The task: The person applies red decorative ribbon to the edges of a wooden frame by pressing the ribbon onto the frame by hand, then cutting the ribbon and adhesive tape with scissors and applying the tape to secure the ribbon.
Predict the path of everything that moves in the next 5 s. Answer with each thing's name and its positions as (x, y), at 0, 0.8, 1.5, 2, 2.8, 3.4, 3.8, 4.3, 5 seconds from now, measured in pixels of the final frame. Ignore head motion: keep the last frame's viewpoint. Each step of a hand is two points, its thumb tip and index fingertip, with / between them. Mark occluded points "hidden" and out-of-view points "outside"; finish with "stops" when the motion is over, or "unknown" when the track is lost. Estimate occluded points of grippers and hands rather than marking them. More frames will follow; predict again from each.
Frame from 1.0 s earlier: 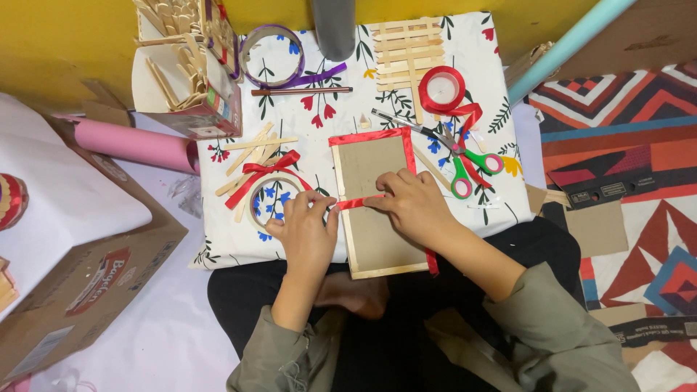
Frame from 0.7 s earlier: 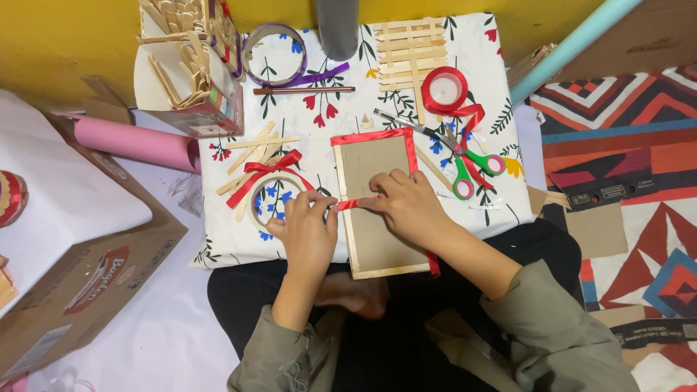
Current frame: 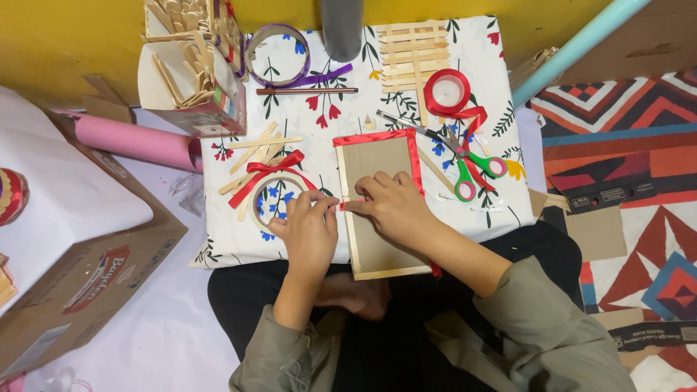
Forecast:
wooden frame with cardboard backing and red ribbon: (383, 205) (383, 205) (383, 205) (383, 205) (384, 206) (404, 232) (399, 234) (405, 240) (420, 255)
left hand: (332, 209)/(336, 207) (339, 207)/(338, 211) (321, 204)/(327, 192) (327, 226)/(345, 204) (357, 265)/(356, 261) (359, 264)/(361, 248) (356, 243)/(357, 239) (343, 242)/(353, 242) (386, 264)/(380, 256)
right hand: (363, 199)/(351, 207) (379, 202)/(361, 211) (386, 196)/(365, 202) (426, 198)/(403, 203) (435, 252)/(433, 265) (454, 230)/(444, 228) (449, 231)/(438, 231) (450, 230)/(439, 233) (520, 254)/(539, 230)

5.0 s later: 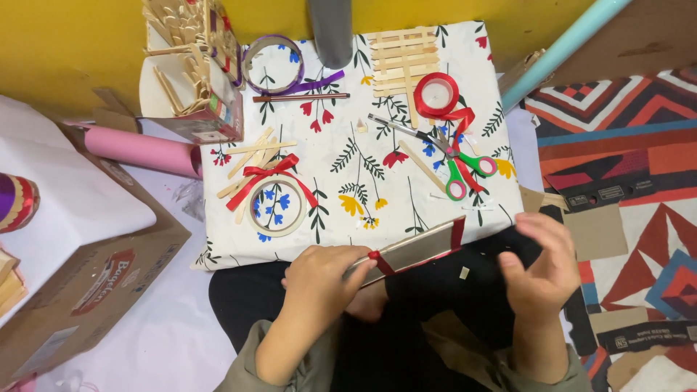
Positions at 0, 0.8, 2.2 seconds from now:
wooden frame with cardboard backing and red ribbon: (405, 254) (376, 257) (359, 232)
left hand: (372, 262)/(366, 255) (341, 284)/(310, 264) (344, 279)/(347, 263)
right hand: (504, 252)/(521, 227) (424, 251)/(427, 242) (460, 186)/(476, 160)

